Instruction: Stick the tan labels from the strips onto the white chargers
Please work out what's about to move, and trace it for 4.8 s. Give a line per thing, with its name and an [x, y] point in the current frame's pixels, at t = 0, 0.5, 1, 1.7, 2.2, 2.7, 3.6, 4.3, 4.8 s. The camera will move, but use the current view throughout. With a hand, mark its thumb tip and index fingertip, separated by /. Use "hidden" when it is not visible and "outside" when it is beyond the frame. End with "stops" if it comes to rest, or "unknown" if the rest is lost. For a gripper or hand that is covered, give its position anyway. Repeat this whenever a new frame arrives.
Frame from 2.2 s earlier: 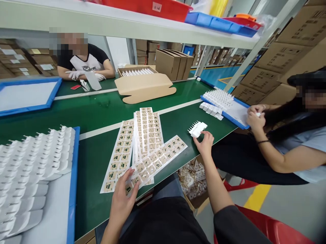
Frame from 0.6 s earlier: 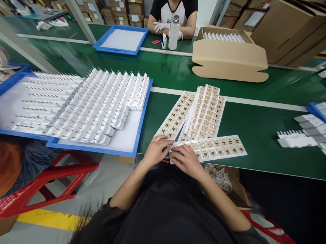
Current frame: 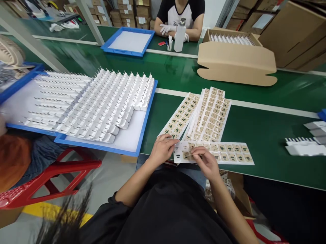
white charger: [123, 124] [123, 124] [121, 126] [179, 145] [187, 151] [187, 152] [187, 153] [186, 153] [191, 154]
tan label: [187, 154] [192, 148] [187, 146] [188, 152] [194, 152] [192, 152] [192, 152] [191, 152] [194, 154]
left hand: [174, 145]/[180, 142] [135, 120]/[137, 108] [124, 128]/[122, 126] [183, 152]/[180, 141] [190, 155]/[191, 144] [192, 158]/[192, 146] [191, 158]/[193, 146] [190, 156]/[192, 147] [191, 156]/[191, 150]
right hand: [194, 155]/[191, 155] [198, 148]/[196, 148] [193, 144]/[191, 144] [195, 147]/[192, 149] [201, 151]/[203, 150] [198, 150]/[199, 146] [196, 149]/[198, 146] [195, 149]/[195, 145] [186, 153]/[191, 148]

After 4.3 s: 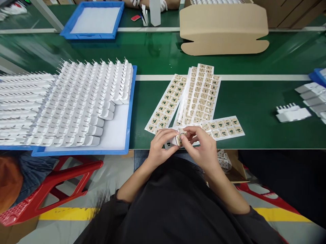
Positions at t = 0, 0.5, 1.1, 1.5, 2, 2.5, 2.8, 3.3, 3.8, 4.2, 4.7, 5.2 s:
white charger: [177, 140] [183, 140] [179, 139] [180, 142] [178, 140] [182, 141] [183, 142] [183, 137] [187, 135] [200, 141] [285, 122] [282, 120]
tan label: [180, 140] [183, 140] [178, 140] [179, 146] [178, 141] [181, 143] [183, 144] [190, 164] hidden hidden hidden hidden
left hand: [180, 143]/[180, 134] [182, 143]/[179, 137] [181, 145]/[174, 137] [180, 144]/[177, 142] [180, 145]/[173, 137] [184, 147]/[179, 139] [184, 146]/[181, 139] [184, 143]/[179, 133] [185, 141]/[181, 129] [188, 145]/[191, 133] [173, 137]/[175, 128] [170, 139]/[173, 132]
right hand: [183, 136]/[182, 131] [174, 141]/[180, 135] [176, 143]/[177, 133] [180, 139]/[178, 137] [177, 145]/[176, 133] [185, 137]/[184, 135] [187, 138]/[185, 135] [194, 160]/[192, 160] [219, 156]/[219, 160] [201, 155]/[200, 139] [274, 126]/[285, 124] [245, 122]/[249, 117]

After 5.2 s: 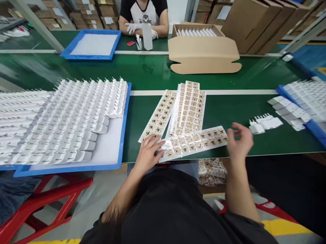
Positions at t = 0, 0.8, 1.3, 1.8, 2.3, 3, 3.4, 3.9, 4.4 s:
strip of tan labels: [192, 143] [196, 148] [196, 145] stops
white charger: [100, 129] [100, 129] [100, 129] [95, 128] [98, 129] [165, 152] [169, 147] [170, 151] [170, 151]
tan label: hidden [165, 153] [177, 152] [171, 151] [170, 151] [169, 159] [170, 157] [172, 152] [171, 151]
left hand: [163, 150]/[165, 143] [165, 158]/[166, 149] [163, 151]/[165, 144] [100, 127]/[94, 119] [106, 132]/[102, 127] [167, 161]/[162, 147] [169, 155]/[166, 144] [167, 156]/[167, 145] [167, 157]/[166, 145]
right hand: [228, 131]/[231, 126] [167, 157]/[166, 156] [184, 149]/[182, 151] [177, 150]/[176, 150] [175, 149]/[174, 150] [174, 153]/[173, 155] [174, 150]/[173, 152] [177, 146]/[178, 145] [176, 145]/[177, 144]

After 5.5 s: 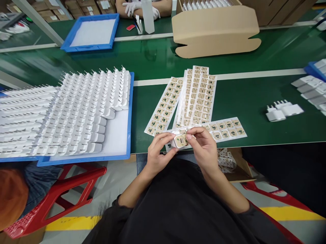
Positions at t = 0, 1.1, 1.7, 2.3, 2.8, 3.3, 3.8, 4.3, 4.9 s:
left hand: [176, 147]/[175, 136] [177, 147]/[176, 136] [174, 146]/[170, 138] [177, 146]/[173, 147] [176, 147]/[168, 143] [177, 147]/[173, 145] [178, 147]/[174, 144] [181, 146]/[178, 142] [179, 146]/[180, 149]
right hand: [187, 134]/[188, 134] [183, 138]/[185, 134] [176, 146]/[174, 133] [178, 141]/[175, 139] [179, 143]/[173, 135] [175, 144]/[176, 139] [182, 139]/[179, 137] [189, 141]/[186, 136] [185, 141]/[184, 141]

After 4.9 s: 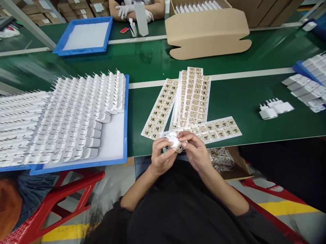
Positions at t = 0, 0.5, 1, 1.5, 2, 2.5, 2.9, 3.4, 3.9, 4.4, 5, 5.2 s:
strip of tan labels: [202, 133] [202, 133] [202, 133] [202, 133] [202, 133] [202, 133] [204, 136] [202, 135] [202, 137] [204, 140] [202, 132] [199, 131]
white charger: [176, 143] [175, 144] [177, 146] [173, 139] [179, 136] [199, 147] [261, 119] [269, 113] [262, 115] stops
tan label: [180, 148] [180, 148] [180, 148] [183, 166] hidden hidden hidden hidden hidden hidden hidden hidden
tan label: hidden hidden hidden hidden hidden hidden hidden hidden hidden [176, 147] [184, 141] [175, 141]
left hand: [175, 148]/[176, 150] [175, 148]/[175, 151] [176, 149]/[175, 149] [173, 146]/[168, 137] [177, 143]/[173, 133] [189, 149]/[189, 142] [178, 141]/[180, 135] [174, 142]/[176, 134] [177, 153]/[177, 141] [177, 153]/[177, 142] [172, 144]/[173, 135] [141, 128]/[140, 121]
right hand: [180, 143]/[180, 142] [180, 143]/[179, 142] [183, 143]/[179, 140] [188, 162]/[186, 162] [215, 154]/[216, 158] [196, 155]/[193, 140] [253, 123]/[262, 121] [257, 115]/[269, 112] [180, 151]/[175, 146] [178, 151]/[177, 149] [186, 136]/[185, 137] [178, 138]/[179, 138]

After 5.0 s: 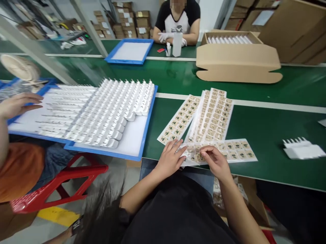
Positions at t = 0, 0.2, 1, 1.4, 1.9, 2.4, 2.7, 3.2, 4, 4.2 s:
white charger: [130, 116] [130, 116] [146, 128] [182, 148] [189, 157] stops
tan label: [198, 156] [189, 154] [186, 153] [193, 158] [195, 157] [193, 155] [192, 155] stops
left hand: [184, 156]/[187, 147] [159, 134]/[160, 126] [145, 131]/[139, 125] [183, 154]/[181, 144] [191, 163]/[189, 151] stops
right hand: [201, 152]/[200, 152] [193, 151]/[192, 152] [190, 152]/[191, 152] [198, 154]/[199, 155] [200, 152]/[202, 151] [197, 150]/[199, 150] [197, 150]/[199, 151] [197, 150]/[199, 150] [195, 150]/[197, 148] [194, 150]/[196, 147]

